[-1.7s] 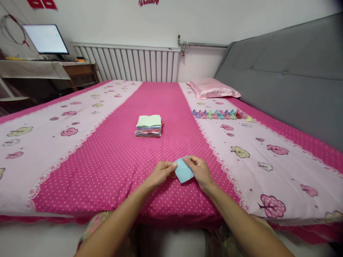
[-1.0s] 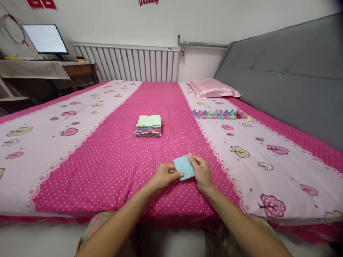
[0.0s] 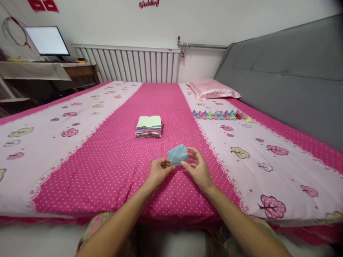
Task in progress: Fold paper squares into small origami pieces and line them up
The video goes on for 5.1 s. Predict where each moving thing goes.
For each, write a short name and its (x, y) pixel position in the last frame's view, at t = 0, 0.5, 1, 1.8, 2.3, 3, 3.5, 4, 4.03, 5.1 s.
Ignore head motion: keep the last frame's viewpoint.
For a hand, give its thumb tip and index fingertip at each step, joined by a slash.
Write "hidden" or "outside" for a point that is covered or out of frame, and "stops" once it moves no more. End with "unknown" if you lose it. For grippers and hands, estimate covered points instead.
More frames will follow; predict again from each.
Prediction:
light blue origami paper: (178, 155) (173, 158) (169, 158) (169, 155) (169, 154) (169, 151) (170, 148) (190, 179) (190, 181) (178, 157)
left hand: (179, 168)/(176, 164) (178, 168)/(178, 160) (168, 156)/(169, 152) (177, 165)/(178, 157) (176, 163)/(178, 158) (173, 158)/(173, 158) (171, 161)/(172, 158) (178, 169)/(185, 171) (180, 171)/(185, 172) (171, 167)/(175, 153)
right hand: (183, 162)/(188, 148) (186, 161)/(184, 159) (186, 163)/(181, 162) (181, 164)/(178, 161) (183, 161)/(184, 162) (185, 158)/(188, 157) (185, 160)/(186, 155) (187, 160)/(187, 155) (187, 159)/(187, 155) (184, 164)/(179, 158)

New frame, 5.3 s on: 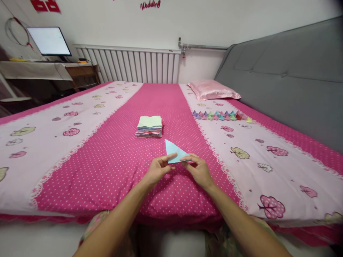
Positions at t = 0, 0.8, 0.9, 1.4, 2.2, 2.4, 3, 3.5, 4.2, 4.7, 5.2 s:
light blue origami paper: (176, 153) (175, 154) (174, 152) (177, 155) (180, 160) (182, 163) (185, 166) (184, 171) (181, 168) (180, 171) (181, 173)
left hand: (176, 169)/(178, 154) (175, 160)/(166, 144) (175, 160)/(163, 143) (175, 161)/(173, 164) (176, 160)/(176, 162) (177, 162)/(178, 165) (180, 163)/(180, 166) (187, 174)/(182, 158) (180, 168)/(181, 156) (180, 169)/(181, 159) (178, 172)/(178, 162)
right hand: (183, 162)/(180, 159) (184, 160)/(187, 155) (185, 159)/(187, 154) (181, 164)/(181, 157) (187, 160)/(179, 159) (190, 158)/(181, 158) (181, 165)/(180, 160) (184, 164)/(183, 158) (186, 164)/(179, 159) (183, 167)/(180, 165) (182, 171)/(180, 162)

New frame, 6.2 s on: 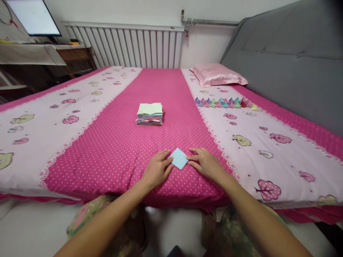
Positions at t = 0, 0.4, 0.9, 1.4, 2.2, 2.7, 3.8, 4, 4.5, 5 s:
light blue origami paper: (179, 158) (180, 158) (180, 158) (180, 157) (179, 158) (179, 157) (179, 157) (178, 155) (177, 150) (178, 153)
left hand: (173, 165)/(174, 158) (175, 165)/(178, 162) (175, 162)/(178, 161) (172, 159)/(174, 160) (169, 157)/(171, 156) (175, 157)/(172, 157) (166, 159)/(175, 154) (166, 161)/(177, 152) (176, 154)/(174, 150) (177, 156)/(175, 153)
right hand: (189, 161)/(186, 157) (189, 162)/(183, 159) (186, 165)/(182, 159) (185, 164)/(181, 157) (184, 155)/(183, 155) (182, 157)/(182, 156) (190, 157)/(181, 152) (186, 154)/(181, 152) (183, 151)/(182, 150) (183, 153)/(182, 140)

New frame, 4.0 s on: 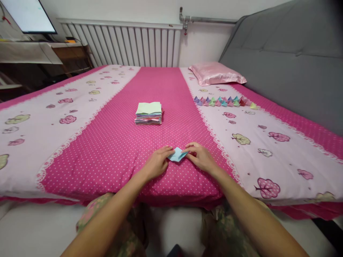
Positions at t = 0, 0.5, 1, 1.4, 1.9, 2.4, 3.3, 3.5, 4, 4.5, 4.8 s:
left hand: (166, 160)/(177, 151) (176, 154)/(174, 150) (177, 155)/(175, 153) (177, 154)/(175, 153) (179, 156)/(178, 153) (178, 156)/(179, 159) (176, 154)/(173, 148) (178, 156)/(176, 155) (177, 157)/(176, 156) (176, 155)/(174, 155) (178, 157)/(176, 156)
right hand: (186, 153)/(181, 152) (183, 151)/(182, 149) (183, 152)/(182, 140) (184, 152)/(182, 147) (181, 155)/(181, 155) (180, 156)/(181, 146) (185, 148)/(187, 143) (184, 149)/(185, 149) (179, 158)/(176, 151) (180, 155)/(176, 152) (179, 156)/(176, 157)

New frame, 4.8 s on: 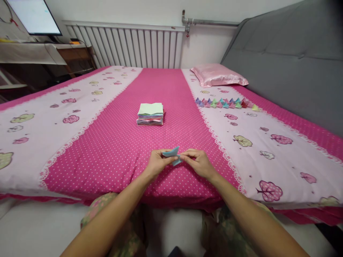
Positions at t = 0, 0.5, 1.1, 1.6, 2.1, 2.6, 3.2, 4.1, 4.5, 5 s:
light blue origami paper: (174, 155) (174, 158) (174, 158) (176, 158) (180, 154) (181, 160) stops
right hand: (181, 157)/(177, 158) (181, 158)/(179, 158) (182, 156)/(182, 158) (180, 158)/(183, 150) (185, 154)/(182, 148) (185, 156)/(179, 156) (182, 159)/(181, 160) (182, 158)/(182, 158) (183, 157)/(182, 158) (181, 159)/(180, 156)

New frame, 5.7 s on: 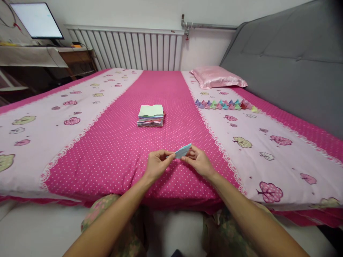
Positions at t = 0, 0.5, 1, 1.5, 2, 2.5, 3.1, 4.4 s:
light blue origami paper: (183, 151) (176, 161) (177, 161) (174, 157) (178, 159) (179, 156) (180, 160) (180, 161)
left hand: (176, 156)/(176, 156) (178, 155)/(177, 157) (181, 162)/(183, 157) (176, 157)/(180, 159) (179, 157)/(181, 147) (178, 158)/(177, 144) (178, 162)/(179, 154) (178, 166)/(181, 168)
right hand: (181, 159)/(182, 151) (180, 162)/(178, 156) (181, 161)/(178, 154) (178, 163)/(179, 150) (181, 158)/(179, 150) (185, 159)/(175, 153) (180, 160)/(177, 153) (182, 163)/(178, 154)

